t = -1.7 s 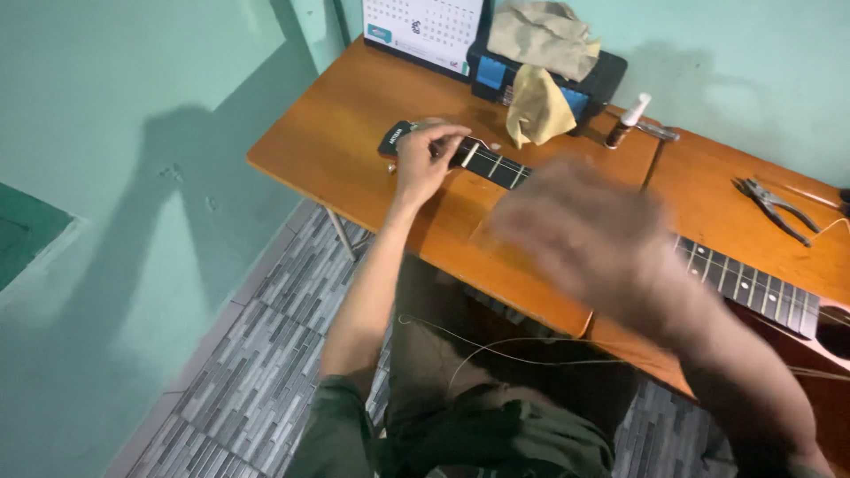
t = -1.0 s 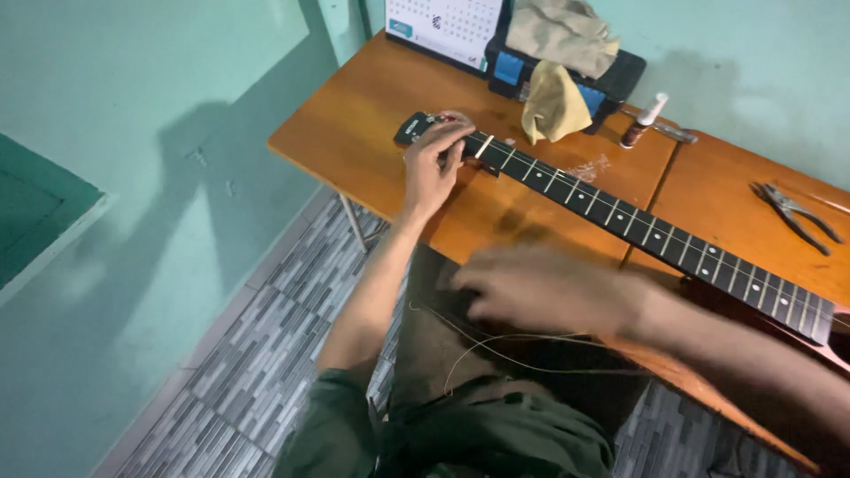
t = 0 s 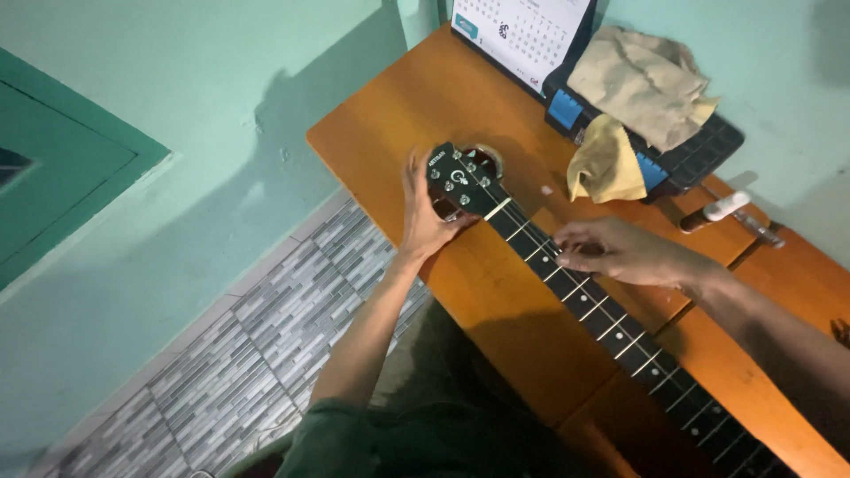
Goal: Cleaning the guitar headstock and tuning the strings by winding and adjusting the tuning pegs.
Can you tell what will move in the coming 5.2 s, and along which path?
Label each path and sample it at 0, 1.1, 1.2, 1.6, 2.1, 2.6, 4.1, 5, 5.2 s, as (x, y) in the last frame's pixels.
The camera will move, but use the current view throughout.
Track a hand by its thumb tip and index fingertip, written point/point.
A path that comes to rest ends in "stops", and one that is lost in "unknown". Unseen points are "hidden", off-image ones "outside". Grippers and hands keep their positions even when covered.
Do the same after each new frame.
acoustic guitar: (598, 312) (577, 280) (575, 273) (575, 271) (580, 281) (583, 279) (558, 258) (569, 264) (568, 263)
roll of tan tape: (478, 166) (429, 210) (427, 207) (422, 204) (423, 207) (423, 205) (423, 201) stops
left hand: (487, 218)/(432, 147) (460, 210)/(415, 155) (463, 205)/(416, 152) (448, 211)/(410, 160) (446, 208)/(418, 159) (442, 204)/(420, 159) (455, 198)/(416, 156) (551, 272)/(564, 237) (560, 271)/(563, 236)
right hand: (562, 258)/(553, 253) (529, 184)/(497, 200) (506, 175)/(502, 189) (505, 212)/(501, 201) (532, 215)/(517, 215) (537, 222)/(520, 219) (445, 146)/(454, 156) (441, 143)/(453, 156) (450, 145)/(447, 149)

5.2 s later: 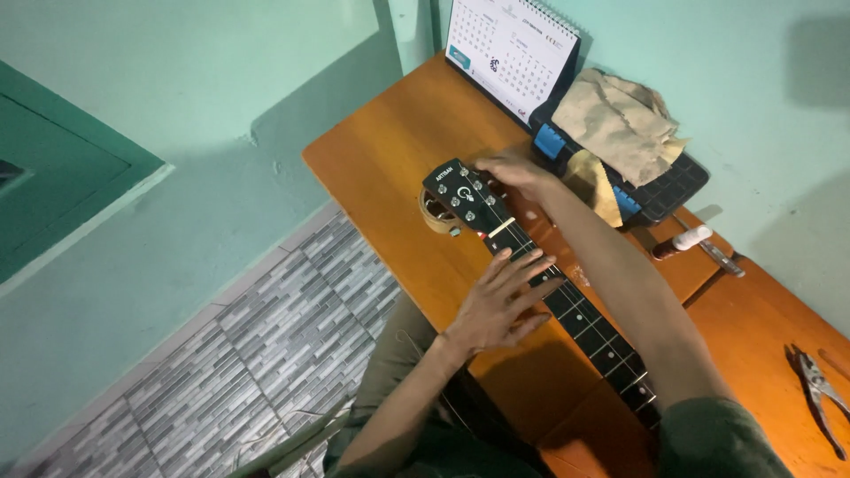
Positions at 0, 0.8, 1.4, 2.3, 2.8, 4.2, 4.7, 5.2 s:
left hand: (556, 315)/(566, 282) (563, 299)/(556, 279) (567, 287)/(555, 281) (557, 282)/(554, 280) (565, 287)/(553, 283) (568, 286)/(560, 272) (564, 290)/(539, 271) (569, 289)/(553, 270)
right hand: (477, 164)/(474, 166) (471, 167)/(473, 172) (477, 173)/(468, 158) (474, 164)/(473, 171) (475, 172)/(476, 174) (478, 168)/(483, 178) (461, 155)/(465, 167) (474, 177)/(472, 170)

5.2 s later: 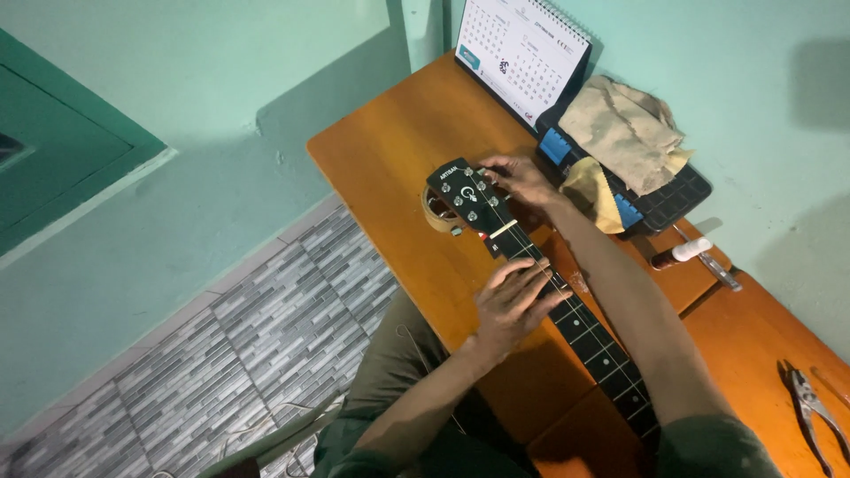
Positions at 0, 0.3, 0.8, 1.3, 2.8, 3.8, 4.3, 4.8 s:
right hand: (477, 178)/(476, 170) (478, 162)/(480, 176) (477, 173)/(472, 161) (484, 162)/(486, 177) (487, 178)/(482, 170) (487, 192)/(484, 169) (485, 169)/(489, 179) (482, 176)/(480, 171)

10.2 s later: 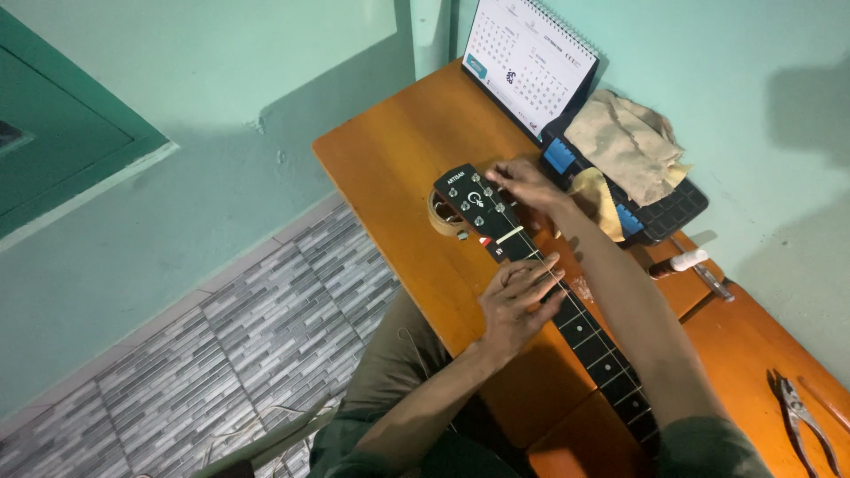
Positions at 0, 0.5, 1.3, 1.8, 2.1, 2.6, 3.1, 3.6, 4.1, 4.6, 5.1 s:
right hand: (487, 176)/(488, 185) (489, 192)/(480, 172) (482, 178)/(481, 168) (487, 168)/(491, 177) (485, 177)/(482, 171) (490, 168)/(488, 170) (488, 178)/(484, 174) (492, 171)/(486, 178) (485, 171)/(489, 182) (491, 180)/(487, 171) (486, 168)/(490, 174)

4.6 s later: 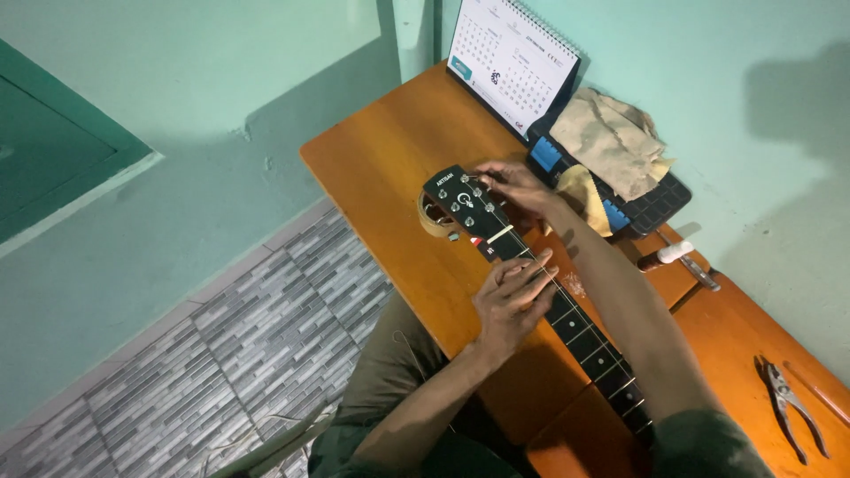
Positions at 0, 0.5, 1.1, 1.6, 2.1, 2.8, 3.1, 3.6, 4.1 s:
right hand: (478, 179)/(474, 171) (473, 168)/(477, 174) (463, 169)/(467, 182) (473, 171)/(478, 183) stops

